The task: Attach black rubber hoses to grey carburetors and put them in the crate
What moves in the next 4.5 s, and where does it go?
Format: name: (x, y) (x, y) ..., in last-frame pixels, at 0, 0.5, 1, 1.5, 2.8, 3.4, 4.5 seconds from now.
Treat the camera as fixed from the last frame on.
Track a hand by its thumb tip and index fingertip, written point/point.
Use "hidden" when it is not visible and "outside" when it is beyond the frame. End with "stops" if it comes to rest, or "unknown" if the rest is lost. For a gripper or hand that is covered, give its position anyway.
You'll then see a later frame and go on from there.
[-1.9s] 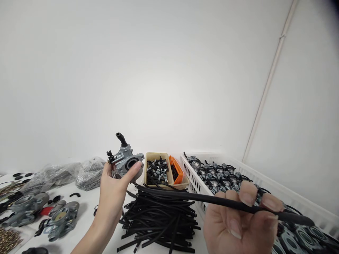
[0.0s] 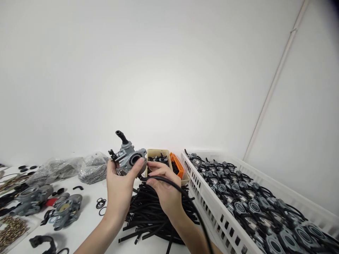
grey carburetor: (129, 158) (145, 163) (147, 170) (153, 186) (138, 163) (137, 163) (145, 169)
black rubber hose: (185, 195) (170, 155) (147, 145) (135, 164) (148, 172) (141, 169) (150, 176)
left hand: (141, 157)/(129, 155) (150, 161)/(142, 158) (125, 161)/(144, 160) (138, 156)/(154, 163) (142, 163)/(122, 151) (141, 164)/(128, 152) (142, 160)/(144, 160)
right hand: (145, 180)/(151, 178) (154, 170)/(168, 158) (144, 184)/(156, 154) (148, 224)/(160, 149) (166, 175)/(156, 172) (166, 177)/(155, 177) (163, 175)/(165, 162)

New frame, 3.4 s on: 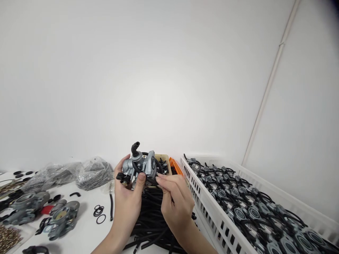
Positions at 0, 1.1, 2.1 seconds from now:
grey carburetor: (138, 168) (145, 173) (167, 208)
black rubber hose: (142, 174) (150, 181) (167, 239)
left hand: (142, 169)/(129, 157) (142, 165)/(144, 165) (163, 183)/(165, 191)
right hand: (166, 182)/(155, 182) (163, 180)/(165, 166) (178, 174)/(171, 172)

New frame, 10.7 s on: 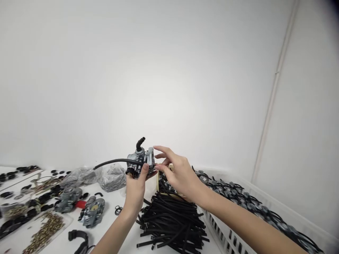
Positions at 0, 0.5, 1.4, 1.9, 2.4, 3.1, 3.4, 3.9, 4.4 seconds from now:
grey carburetor: (140, 161) (144, 158) (130, 158) (131, 158) (133, 159) (148, 163) (155, 167) stops
black rubber hose: (121, 160) (124, 153) (159, 184) (122, 250) (118, 252) (197, 178) (204, 191) (207, 191) (208, 186)
left hand: (145, 161)/(145, 156) (148, 160)/(145, 156) (125, 152)/(135, 150) (127, 152)/(136, 149) (128, 152)/(138, 150) (145, 154)/(151, 156) (154, 158)/(157, 161) stops
right hand: (159, 166)/(152, 147) (159, 165)/(155, 159) (166, 176)/(168, 174) (131, 226)/(128, 210) (137, 224)/(133, 227) (175, 173)/(175, 175) (171, 176)/(174, 178) (173, 174)/(176, 179) (176, 174)/(177, 180)

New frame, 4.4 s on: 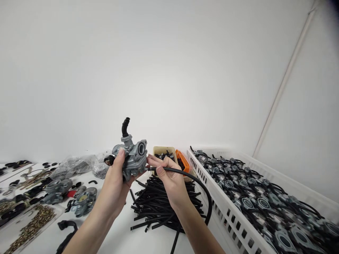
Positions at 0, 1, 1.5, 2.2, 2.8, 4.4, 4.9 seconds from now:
grey carburetor: (131, 157) (138, 159) (143, 165) (142, 166) (134, 161) (130, 159) (130, 158)
black rubber hose: (197, 181) (181, 152) (158, 136) (156, 139) (166, 160) (175, 172) (177, 171)
left hand: (123, 147)/(137, 147) (131, 150)/(141, 150) (135, 150)/(145, 153) (134, 152)/(146, 154) (124, 150)/(138, 150) (122, 155)/(132, 152) (122, 149)/(134, 151)
right hand: (156, 165)/(160, 171) (157, 162)/(172, 160) (152, 169)/(156, 156) (153, 168)/(160, 153) (157, 168)/(186, 149) (154, 169)/(162, 154) (154, 167)/(163, 152)

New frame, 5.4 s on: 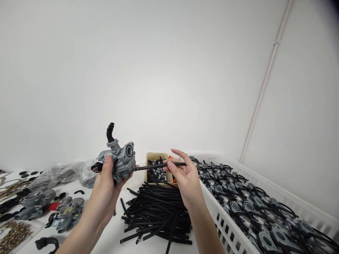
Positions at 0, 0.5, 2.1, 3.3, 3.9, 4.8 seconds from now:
grey carburetor: (118, 161) (147, 177) hidden (135, 162) (136, 166) (132, 163)
black rubber hose: (164, 165) (167, 166) (143, 191) (142, 177) (140, 180) (140, 176)
left hand: (111, 151)/(125, 153) (143, 163)/(151, 166) unknown
right hand: (170, 161)/(172, 150) (166, 159)/(175, 148) (152, 175)/(143, 171) (141, 182)/(138, 178) (150, 169)/(153, 167) (155, 181)/(146, 176)

